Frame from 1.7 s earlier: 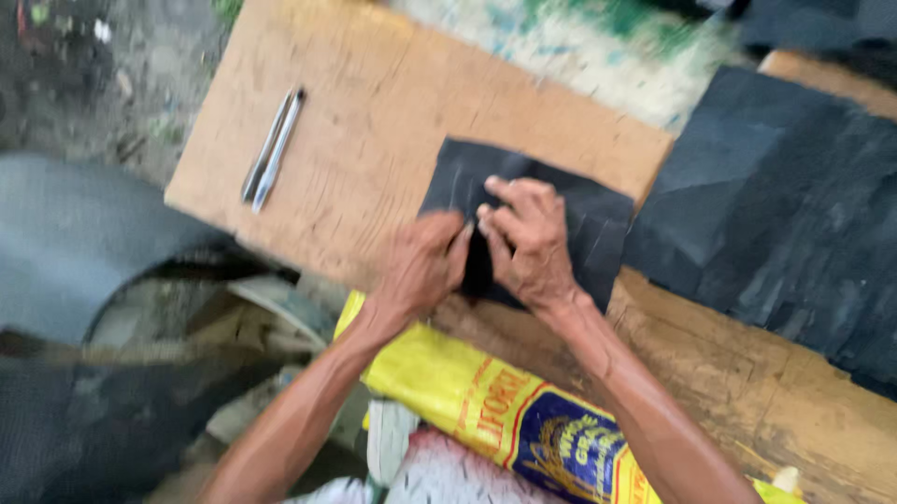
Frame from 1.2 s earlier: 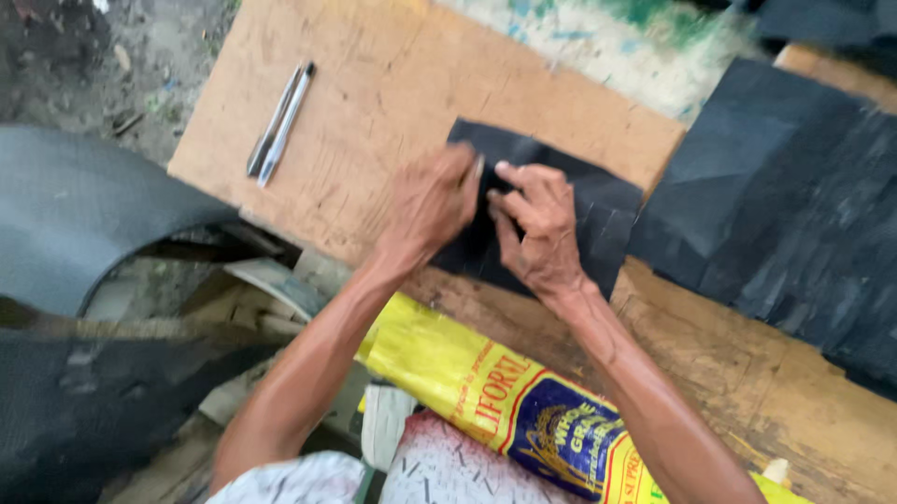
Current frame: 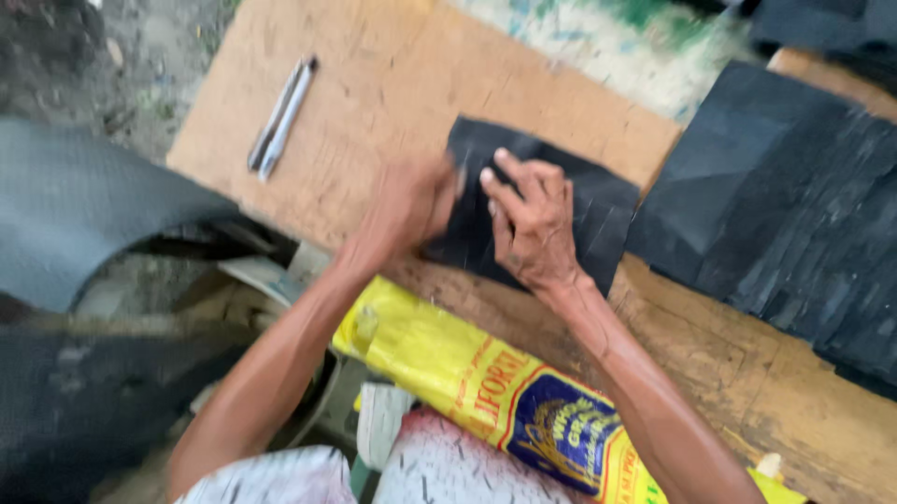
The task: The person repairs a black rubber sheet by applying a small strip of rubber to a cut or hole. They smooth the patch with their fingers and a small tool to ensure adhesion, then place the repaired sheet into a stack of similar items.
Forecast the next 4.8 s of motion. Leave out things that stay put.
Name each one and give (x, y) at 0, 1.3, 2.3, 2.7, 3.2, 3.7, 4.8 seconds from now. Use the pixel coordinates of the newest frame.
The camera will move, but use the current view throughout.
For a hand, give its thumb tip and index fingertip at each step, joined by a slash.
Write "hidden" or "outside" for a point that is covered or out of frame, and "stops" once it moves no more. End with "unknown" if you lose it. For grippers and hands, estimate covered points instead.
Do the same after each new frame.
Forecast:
black rubber sheet with patch: (533, 210) (533, 210) (523, 217) (524, 210) (519, 224) (494, 209) (491, 203)
left hand: (448, 193)/(436, 200) (456, 178)/(448, 178) (438, 207)/(421, 206) (444, 242)/(423, 250) (426, 110)/(410, 124) (472, 168)/(465, 94) (470, 147)/(477, 99)
right hand: (496, 209)/(484, 180) (494, 205)/(484, 178) (466, 296)/(461, 246) (477, 227)/(471, 199) (522, 185)/(514, 158) (512, 140)/(508, 102) (483, 128)/(500, 67)

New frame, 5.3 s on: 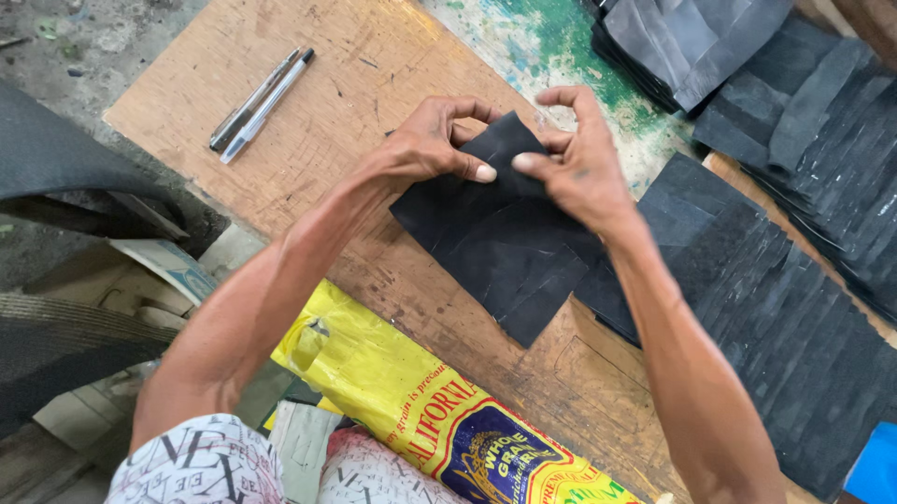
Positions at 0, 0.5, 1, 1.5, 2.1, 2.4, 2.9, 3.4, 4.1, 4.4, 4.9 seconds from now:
left hand: (488, 180)/(502, 125) (489, 179)/(499, 127) (373, 138)/(374, 121) (516, 220)/(511, 217) (544, 258)/(523, 258) (535, 268)/(518, 267) (526, 268)/(505, 268) (495, 305)/(472, 306) (502, 283)/(482, 286) (491, 267)/(469, 274) (524, 255)/(497, 259)
right hand: (521, 161)/(543, 99) (512, 174)/(548, 90) (532, 309)/(555, 266) (532, 310)/(549, 287) (536, 310)/(542, 294) (536, 307)/(543, 294) (529, 309)/(536, 299) (531, 304)/(538, 294) (536, 289)/(541, 282) (522, 293)/(528, 269) (536, 297)/(543, 287)

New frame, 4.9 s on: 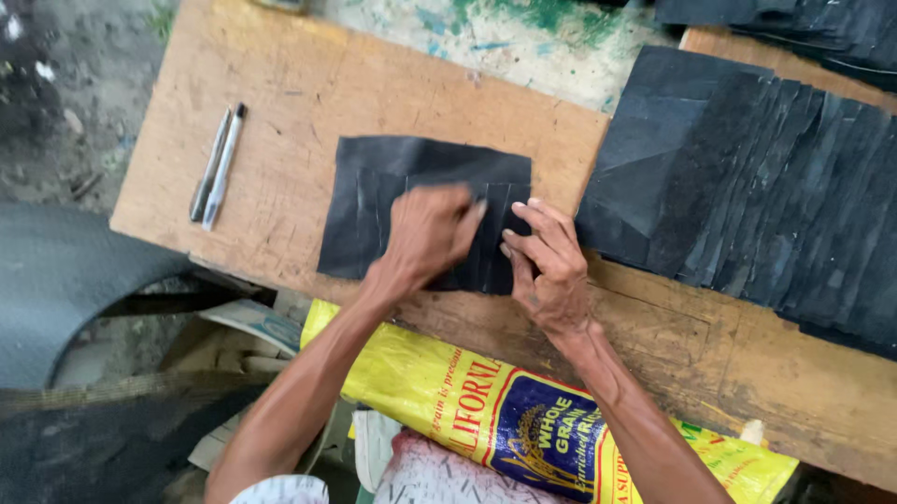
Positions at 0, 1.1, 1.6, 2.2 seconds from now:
black rubber sheet with patch: (425, 213) (425, 213) (425, 213) (451, 247)
left hand: (483, 212)/(458, 226) (499, 204)/(477, 216) (459, 296)/(457, 290) (393, 253)/(379, 251)
right hand: (510, 250)/(510, 238) (516, 245)/(521, 239) (522, 235)/(524, 232) (458, 209)/(452, 187)

